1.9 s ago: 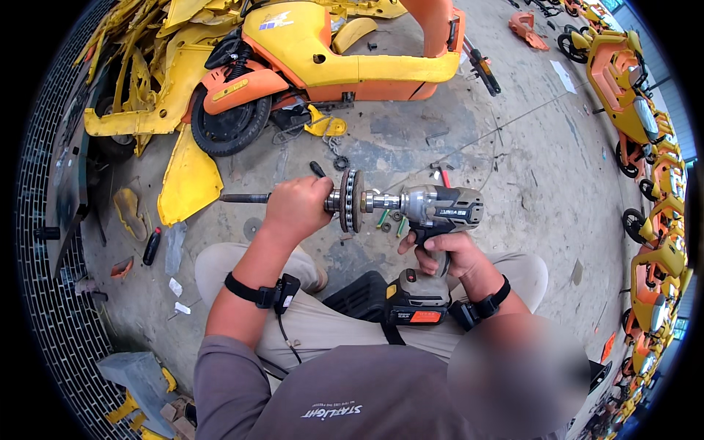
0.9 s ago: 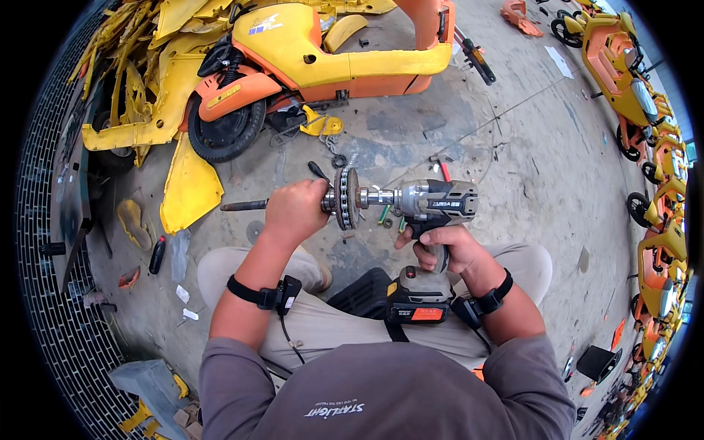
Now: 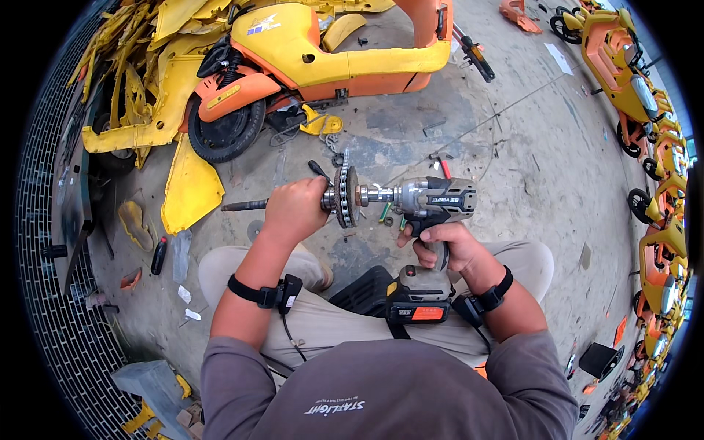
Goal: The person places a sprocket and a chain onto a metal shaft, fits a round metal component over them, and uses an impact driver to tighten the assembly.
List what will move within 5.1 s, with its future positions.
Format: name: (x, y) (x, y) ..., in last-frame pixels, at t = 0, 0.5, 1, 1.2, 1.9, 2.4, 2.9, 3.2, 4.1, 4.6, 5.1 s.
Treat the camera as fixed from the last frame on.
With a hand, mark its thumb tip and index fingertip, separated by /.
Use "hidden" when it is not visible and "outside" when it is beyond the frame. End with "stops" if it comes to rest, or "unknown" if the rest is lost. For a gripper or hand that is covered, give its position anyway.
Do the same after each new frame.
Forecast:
metal shaft with sprocket, discs and chain: (340, 197) (353, 174) (341, 178) (338, 182) (327, 192) (324, 191) (326, 188) (328, 189) (330, 196) (327, 203) (313, 166)
gray cordless impact driver: (430, 224) (460, 220) (473, 236) (476, 240) (456, 242) (458, 241) (466, 240) (468, 240) (473, 248) (467, 248) (493, 218)
left hand: (320, 202)/(319, 193) (304, 184)/(326, 141) (283, 147)/(249, 166) (282, 167)/(250, 187) (254, 169)/(236, 194) (252, 169)/(234, 193) (252, 167)/(237, 195) (254, 170)/(240, 196) (256, 173)/(242, 199) (260, 179)/(245, 204) (263, 174)/(249, 190)
right hand: (427, 236)/(410, 231) (458, 238)/(428, 223) (460, 250)/(429, 233) (461, 256)/(431, 237) (444, 255)/(416, 245) (448, 250)/(424, 246) (454, 251)/(418, 232) (456, 252)/(414, 220) (464, 270)/(419, 231) (456, 271)/(417, 233) (467, 224)/(448, 191)

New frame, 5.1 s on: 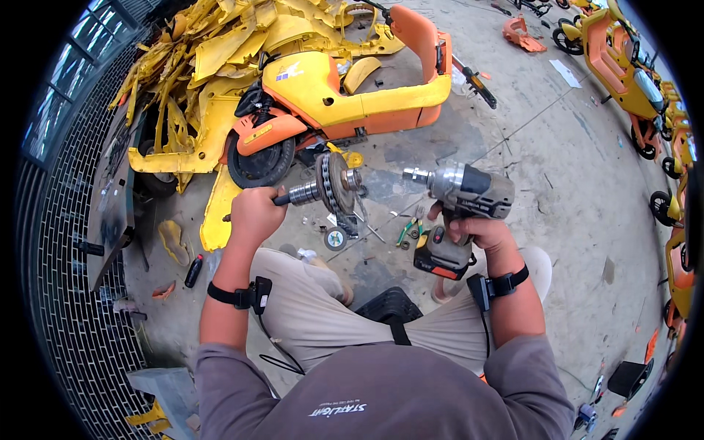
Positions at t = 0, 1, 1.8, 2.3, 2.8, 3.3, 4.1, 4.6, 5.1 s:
metal shaft with sprocket, discs and chain: (327, 186) (346, 165) (362, 177) (361, 171) (363, 180) (366, 165) (370, 175) (385, 197) (391, 210)
gray cordless impact driver: (461, 211) (394, 258) stops
left hand: (287, 191)/(277, 203) (319, 202)/(312, 210) (341, 218)/(338, 226) (345, 211)/(341, 221) (353, 212)/(350, 217) (354, 208)/(349, 218) (357, 215)/(352, 227) (356, 219)/(346, 224) (361, 230)/(353, 234)
right hand: (452, 226)/(435, 200) (370, 184)/(375, 177) (408, 190)/(407, 180) (394, 187)/(395, 177) (358, 173)/(363, 166) (407, 191)/(412, 184) (413, 202)/(416, 194) (416, 191)/(415, 180) (409, 211)/(411, 193)

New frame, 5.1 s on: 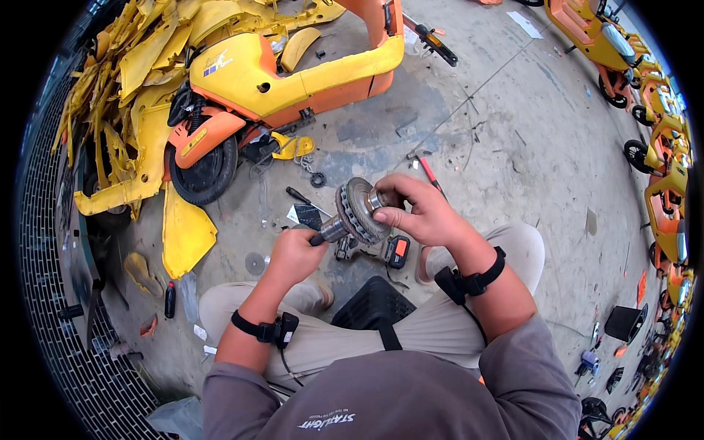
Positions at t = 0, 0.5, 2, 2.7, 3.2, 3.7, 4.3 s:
metal shaft with sprocket, discs and chain: (355, 214) (359, 231) (273, 205) (288, 201) (289, 213) (301, 219) (300, 222)
gray cordless impact driver: (371, 251) (371, 251) (360, 247) (359, 193) (389, 238) (380, 243) (385, 256)
left hand: (325, 241)/(318, 246) (342, 265)/(340, 266) (277, 220)/(266, 219) (273, 214)/(274, 204) (275, 224)/(276, 210) (290, 230)/(287, 217) (282, 231)/(282, 217)
right hand: (379, 219)/(378, 194) (384, 230)/(372, 201) (366, 259)/(371, 241) (372, 192)/(372, 191) (389, 231)/(385, 218) (388, 233)/(375, 226) (396, 247)/(372, 232)

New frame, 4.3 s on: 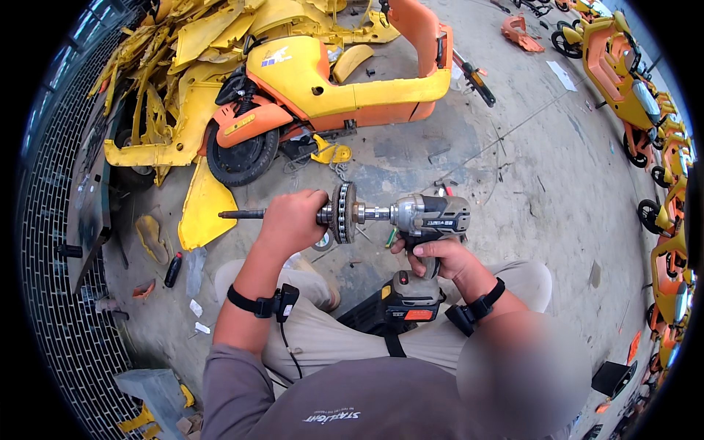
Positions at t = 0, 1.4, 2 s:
metal shaft with sprocket, discs and chain: (337, 213) (338, 180) (340, 182)
gray cordless impact driver: (422, 240) (458, 234) (459, 232)
left hand: (318, 218)/(322, 204) (258, 159)/(240, 178) (258, 162)/(240, 185)
right hand: (419, 251)/(398, 236) (459, 248)/(430, 231) (463, 250)/(424, 214)

